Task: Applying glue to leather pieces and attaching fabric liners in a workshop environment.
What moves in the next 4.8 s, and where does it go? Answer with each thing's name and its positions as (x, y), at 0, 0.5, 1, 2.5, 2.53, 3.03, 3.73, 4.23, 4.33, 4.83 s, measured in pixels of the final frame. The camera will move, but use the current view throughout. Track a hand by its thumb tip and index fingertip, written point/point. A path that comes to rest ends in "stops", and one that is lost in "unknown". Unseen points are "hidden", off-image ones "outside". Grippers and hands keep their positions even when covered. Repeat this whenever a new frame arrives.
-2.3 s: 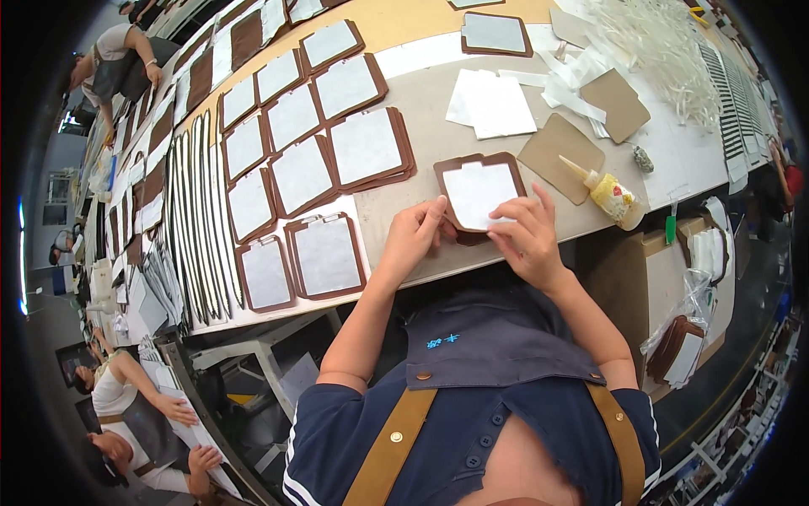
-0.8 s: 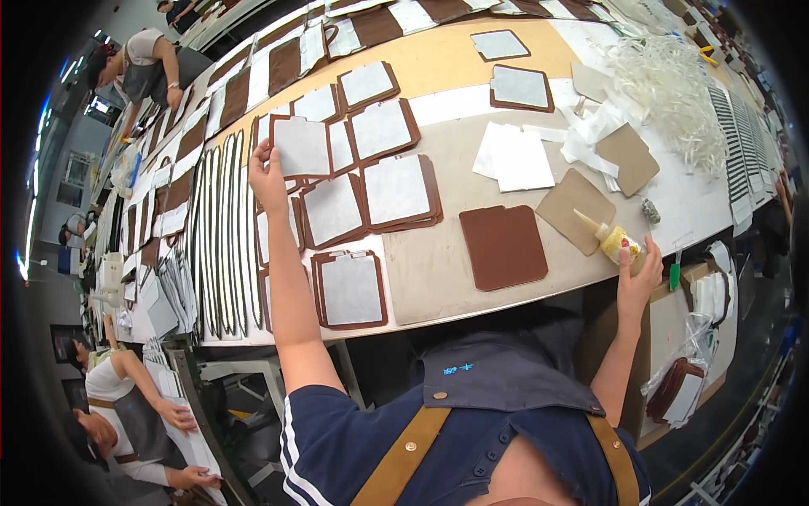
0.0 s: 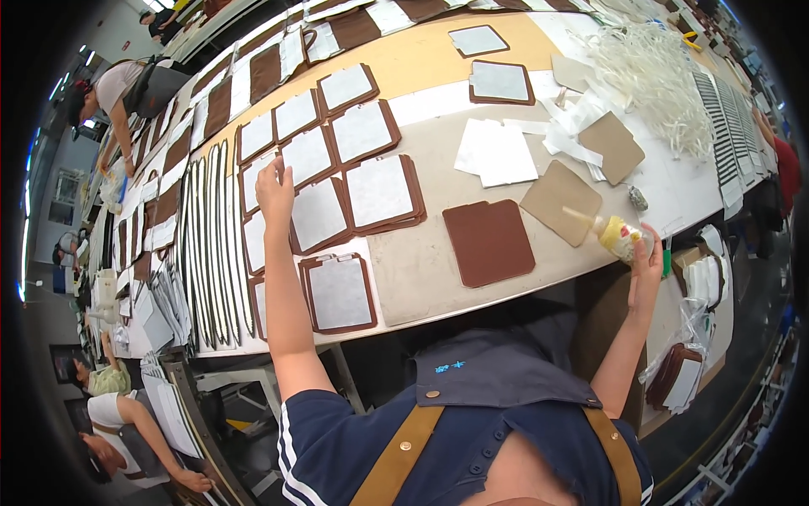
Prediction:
glue bottle with yellow label: (623, 239) (561, 196) (532, 182) (535, 209) (535, 209) (514, 209) (521, 219) (564, 218) (565, 212) (545, 223)
left hand: (285, 169)/(277, 160) (425, 262)/(420, 263) (445, 277)/(441, 275) stops
right hand: (636, 238)/(641, 222) (577, 192)/(582, 158) (532, 185)/(541, 145) (536, 209)/(558, 179) (535, 210)/(557, 180) (513, 216)/(533, 176) (524, 222)/(531, 180) (585, 214)/(575, 191) (585, 211)/(584, 189) (540, 230)/(574, 205)

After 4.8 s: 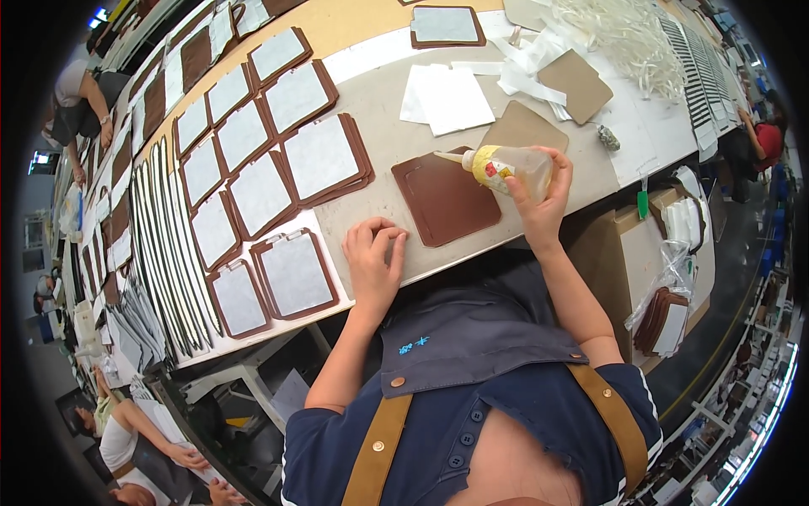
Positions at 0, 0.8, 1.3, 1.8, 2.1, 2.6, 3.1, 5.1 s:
glue bottle with yellow label: (509, 170) (509, 172) (510, 180) (520, 177) (542, 164) (529, 119) (529, 122) (508, 264)
right hand: (504, 177)/(540, 148) (500, 184)/(539, 148) (498, 193)/(538, 155) (504, 189)/(543, 155) (529, 173)/(568, 140) (540, 115)/(545, 79) (538, 119)/(534, 82) (497, 276)/(541, 246)

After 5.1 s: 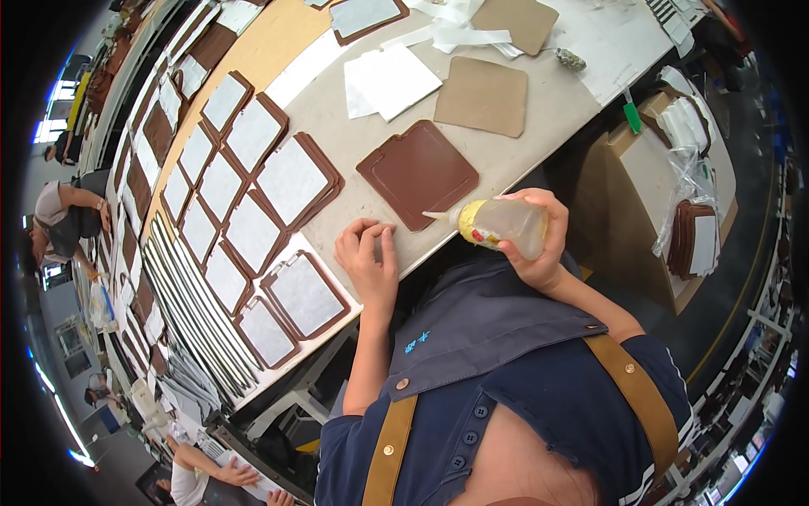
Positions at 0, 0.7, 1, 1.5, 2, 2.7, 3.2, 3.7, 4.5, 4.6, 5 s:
glue bottle with yellow label: (502, 224) (554, 116) stops
white fabric liner: (363, 87) (363, 87) (363, 87) (368, 65) (389, 173) (417, 179) (414, 172) stops
left hand: (389, 232)/(387, 229) (387, 232)/(386, 230) (376, 230)/(383, 234) (330, 151)/(360, 135) (361, 171)/(370, 143) (397, 198)/(369, 165) (391, 184)/(388, 168) unknown
right hand: (492, 241)/(528, 197) (571, 106)/(596, 91) (405, 102)/(402, 89) (380, 91)/(379, 89) (433, 168)/(432, 130) (440, 166)/(446, 155) (434, 158)/(437, 144) (434, 160)/(426, 143) (438, 158)/(433, 143) (438, 158)/(433, 143) (445, 157)/(439, 143)

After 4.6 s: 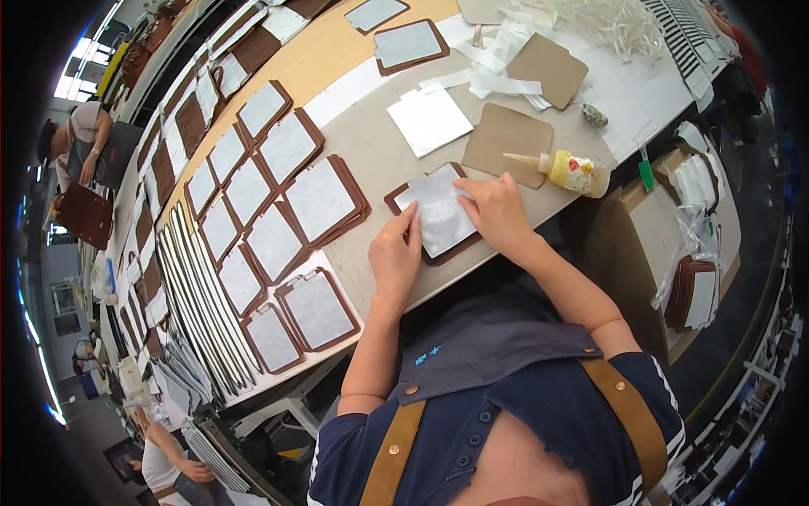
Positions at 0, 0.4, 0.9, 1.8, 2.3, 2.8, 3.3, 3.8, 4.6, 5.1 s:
brown leather piece: (436, 213) (436, 213) (436, 213) (436, 213) (436, 213) (436, 213) (436, 213) (436, 213) (434, 230) (259, 220)
white fabric liner: (437, 210) (439, 211) (445, 209) (435, 212) (435, 212) (435, 212) (435, 212) (435, 212) (432, 229) (258, 220)
left hand: (417, 219)/(416, 205) (419, 220)/(416, 206) (421, 221)/(414, 205) (420, 226)/(416, 205) (383, 229)/(382, 211) (383, 233)/(383, 216) (381, 233)/(383, 216) (378, 235)/(381, 218) (414, 237)/(412, 236) (239, 237)/(243, 236)
right hand: (461, 199)/(458, 185) (467, 199)/(464, 185) (490, 236)/(481, 222) (442, 240)/(446, 173) (416, 252)/(412, 184) (415, 294)/(407, 220) (447, 267)/(448, 200) (480, 245)/(474, 240) (470, 257)/(467, 253) (498, 219)/(494, 211)

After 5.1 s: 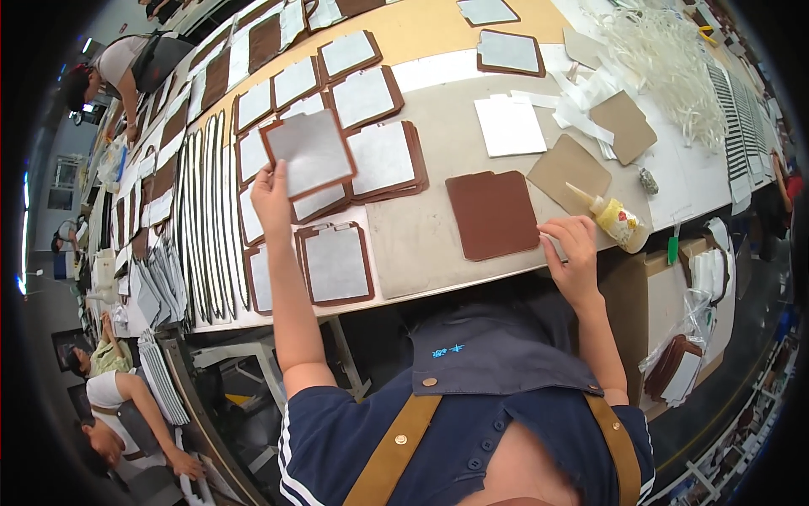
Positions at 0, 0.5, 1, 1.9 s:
glue bottle with yellow label: (618, 223) (618, 223) (619, 226) (579, 174)
brown leather piece: (310, 153) (312, 181) stops
white fabric liner: (310, 152) (311, 179) stops
left hand: (281, 163)/(285, 164) (288, 190)/(279, 184) (284, 186)/(274, 174) (462, 219)/(456, 184)
right hand: (544, 237)/(543, 229) (586, 225)/(586, 215) (637, 229)/(652, 222) (599, 171)/(600, 146)

